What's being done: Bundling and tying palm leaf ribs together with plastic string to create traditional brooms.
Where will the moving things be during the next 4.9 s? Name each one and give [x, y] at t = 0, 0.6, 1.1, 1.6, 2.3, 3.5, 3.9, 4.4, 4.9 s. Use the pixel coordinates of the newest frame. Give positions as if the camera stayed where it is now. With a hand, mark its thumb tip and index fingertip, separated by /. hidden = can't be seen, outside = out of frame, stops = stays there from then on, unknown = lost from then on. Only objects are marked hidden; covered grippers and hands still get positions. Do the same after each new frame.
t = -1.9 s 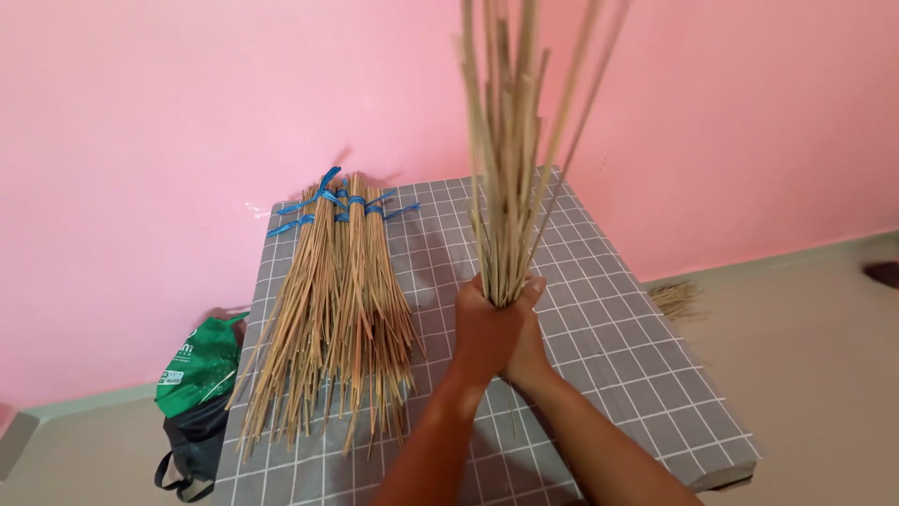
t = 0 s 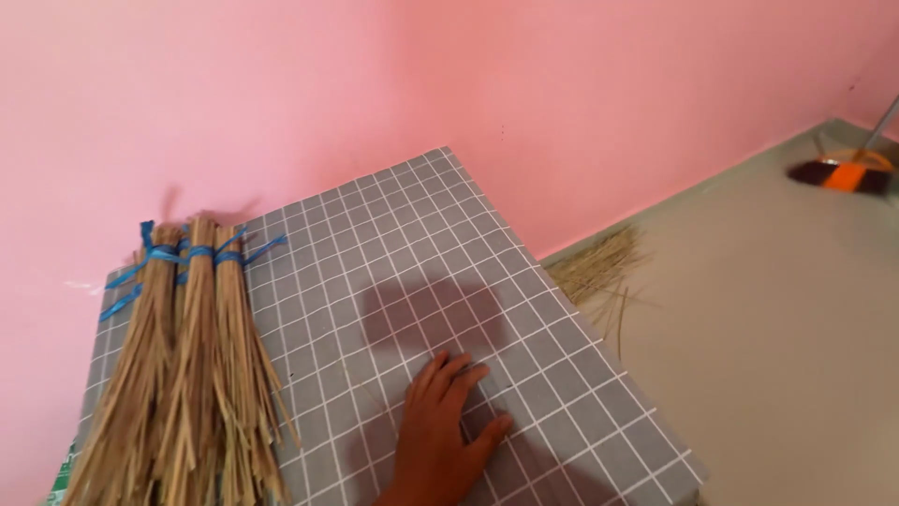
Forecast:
bundle of palm leaf ribs: [136, 379] [136, 379] [136, 379] [136, 379] [185, 382] [82, 188] [258, 177] [226, 237] [200, 291]
blue plastic string: [163, 253] [163, 253] [163, 253] [163, 253] [182, 252] [382, 287] [372, 345] [324, 370] [343, 375]
left hand: [506, 422]/[484, 370] [515, 431]/[489, 383] [504, 409]/[491, 374] [238, 423]/[231, 412] [152, 366]/[154, 360] outside [296, 471]/[268, 401] [233, 447]/[237, 392] [274, 456]/[245, 401]
right hand: [779, 447]/[784, 449] [746, 186]/[752, 105] [621, 238]/[620, 226] [364, 401]/[347, 395] [362, 409]/[345, 391] [317, 379]/[374, 257] [294, 422]/[344, 331] [276, 441]/[259, 416] [297, 428]/[290, 418]

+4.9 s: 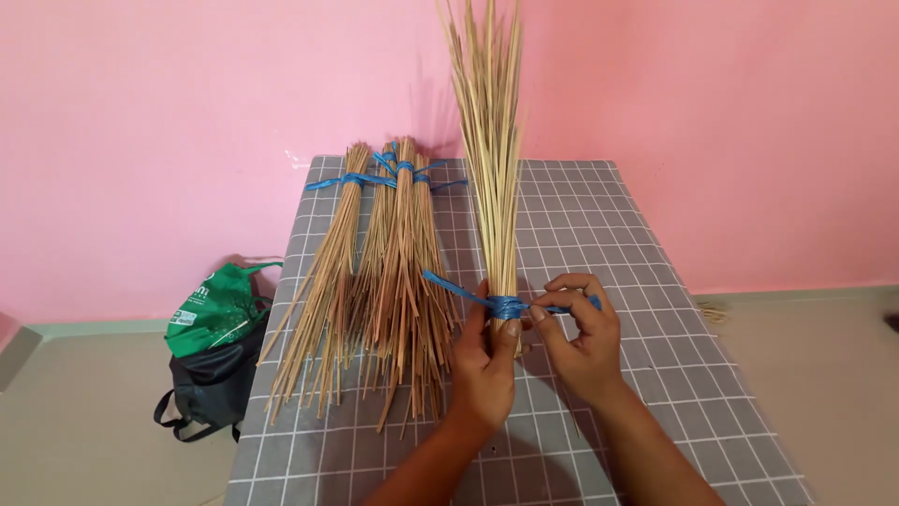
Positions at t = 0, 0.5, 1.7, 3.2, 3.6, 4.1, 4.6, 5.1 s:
bundle of palm leaf ribs: [494, 190] [497, 182] [543, 187] [669, 194] [658, 209] [656, 221] [807, 187] [656, 255]
blue plastic string: [506, 306] [494, 307] [506, 309] [561, 319] [545, 339] [543, 390] [521, 368] [517, 358]
left hand: [513, 327]/[491, 282] [508, 329]/[480, 285] [510, 331]/[504, 297] [477, 323]/[478, 317] [582, 372]/[542, 298] [580, 385]/[571, 379] [549, 376]/[539, 374] [543, 362]/[526, 329]
right hand: [534, 315]/[535, 305] [524, 317]/[520, 299] [529, 319]/[528, 307] [590, 288]/[588, 259] [574, 319]/[567, 284] [563, 331]/[557, 272] [715, 212]/[740, 196] [648, 290]/[652, 281]

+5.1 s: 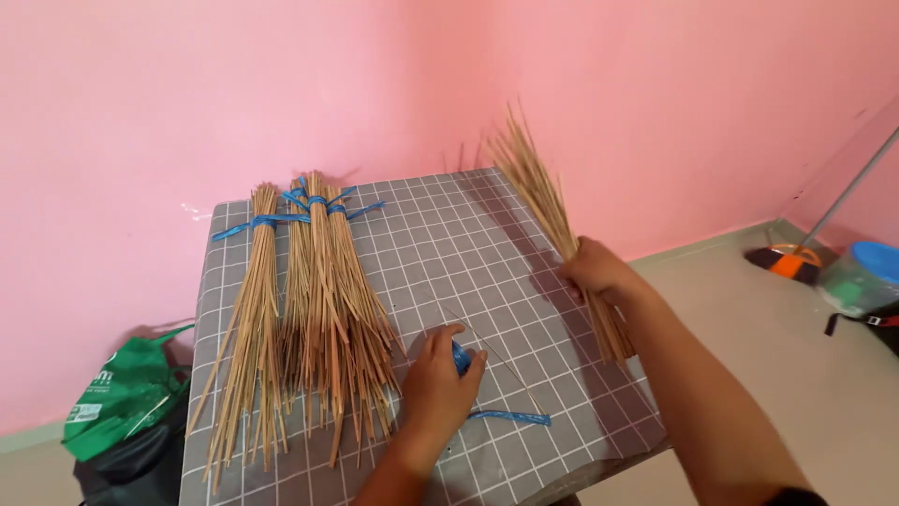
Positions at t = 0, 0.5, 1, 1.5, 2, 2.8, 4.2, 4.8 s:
bundle of palm leaf ribs: [562, 239] [546, 257] [539, 260] [540, 261] [551, 268] stops
blue plastic string: [461, 360] [465, 358] [466, 357] [496, 353] [488, 343] [470, 410] [458, 419] [464, 408]
left hand: [481, 356]/[461, 330] [487, 354]/[468, 329] [488, 356]/[468, 332] [503, 370]/[482, 327] [499, 347]/[470, 334] [511, 468]/[482, 412] [510, 468]/[476, 413] [499, 458]/[484, 431]
right hand: [562, 272]/[564, 263] [529, 272]/[558, 256] [530, 294]/[556, 243] [547, 299]/[555, 237] [532, 375]/[522, 351] [515, 375]/[523, 356] [506, 355]/[510, 343] [584, 282]/[579, 264]

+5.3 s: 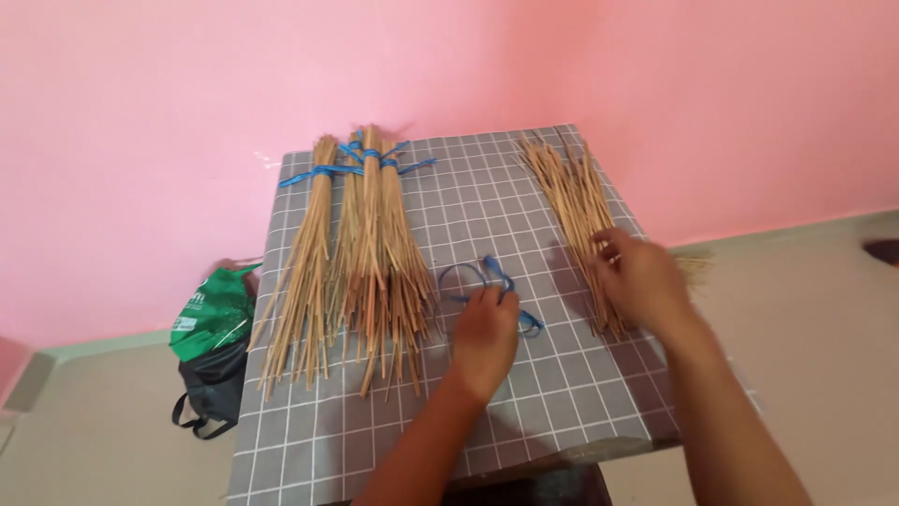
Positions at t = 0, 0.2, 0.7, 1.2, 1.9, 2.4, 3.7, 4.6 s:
bundle of palm leaf ribs: [374, 250] [374, 250] [374, 250] [378, 241] [345, 166] [256, 97] [426, 177] [505, 182]
blue plastic string: [492, 292] [507, 300] [476, 308] [481, 308] [494, 335] stops
blue plastic string: [371, 153] [371, 153] [371, 153] [379, 150] [536, 161] [502, 277] [449, 288] [479, 307]
left hand: [515, 308]/[513, 311] [528, 360]/[533, 305] [410, 210]/[397, 197] [374, 202]/[368, 202] [366, 181]/[391, 125] [366, 169]/[391, 159] [421, 275]/[442, 271] [462, 303]/[475, 260]
right hand: [598, 267]/[595, 246] [535, 291]/[526, 270] [486, 315]/[483, 292] [488, 310]/[489, 288] [531, 235]/[538, 185] [507, 288]/[472, 236] [469, 292]/[465, 281] [490, 284]/[478, 266]

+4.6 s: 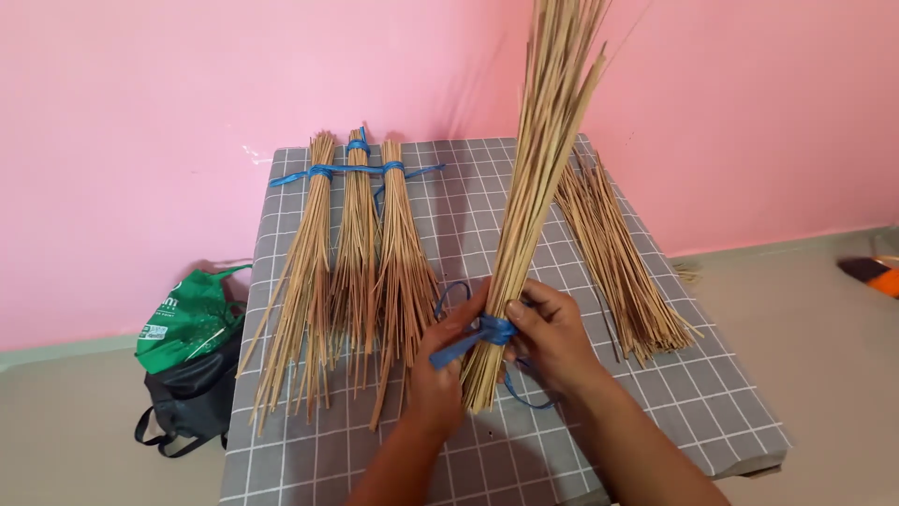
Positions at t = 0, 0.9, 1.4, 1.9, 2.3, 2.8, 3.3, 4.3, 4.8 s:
bundle of palm leaf ribs: [531, 197] [518, 179] [459, 189] [472, 180] [445, 186] [474, 188] [474, 191] [640, 198] [598, 176]
blue plastic string: [492, 330] [488, 324] [471, 315] [476, 313] [463, 310] [482, 311] [481, 322] [527, 332] [494, 352]
left hand: [481, 330]/[495, 281] [507, 336]/[506, 321] [492, 328]/[470, 293] [486, 334]/[471, 289] [484, 336]/[460, 285] [465, 318]/[484, 313] [500, 345]/[457, 280] [542, 363]/[471, 277] [525, 353]/[528, 323]
right hand: [512, 309]/[496, 288] [525, 299]/[526, 263] [499, 325]/[495, 316] [495, 323]/[492, 292] [497, 323]/[497, 307] [517, 312]/[513, 302] [571, 272]/[547, 274] [534, 307]/[536, 281] [513, 330]/[494, 267]

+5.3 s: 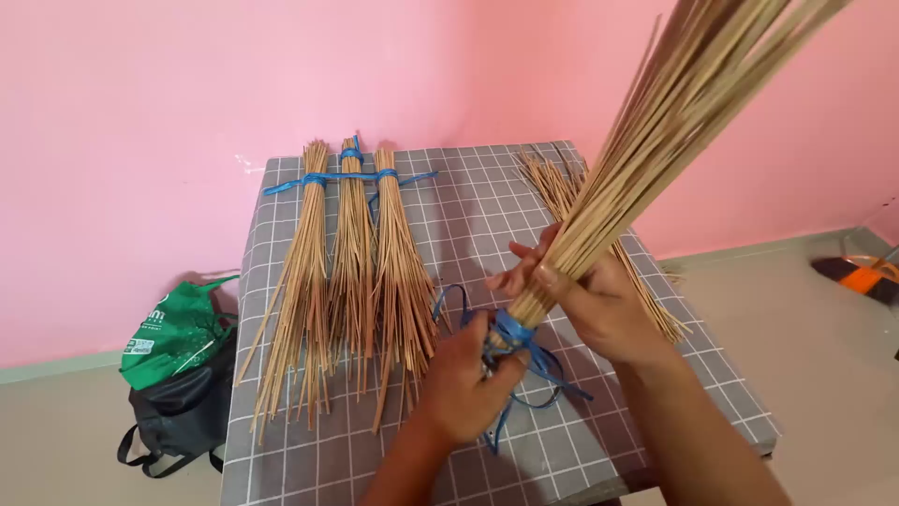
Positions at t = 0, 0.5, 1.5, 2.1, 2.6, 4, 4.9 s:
bundle of palm leaf ribs: [632, 176] [629, 187] [615, 178] [616, 187] [560, 156] [543, 226] [537, 235]
blue plastic string: [508, 335] [502, 359] [507, 339] stops
left hand: [529, 363]/[499, 317] [534, 351]/[515, 331] [523, 357]/[502, 333] [541, 369]/[516, 328] [537, 375]/[518, 339] stops
right hand: [541, 270]/[535, 253] [546, 269]/[538, 272] [540, 261]/[548, 255] [535, 261]/[542, 257] [534, 260]/[562, 229] [545, 273]/[563, 241] [540, 246]/[572, 259]

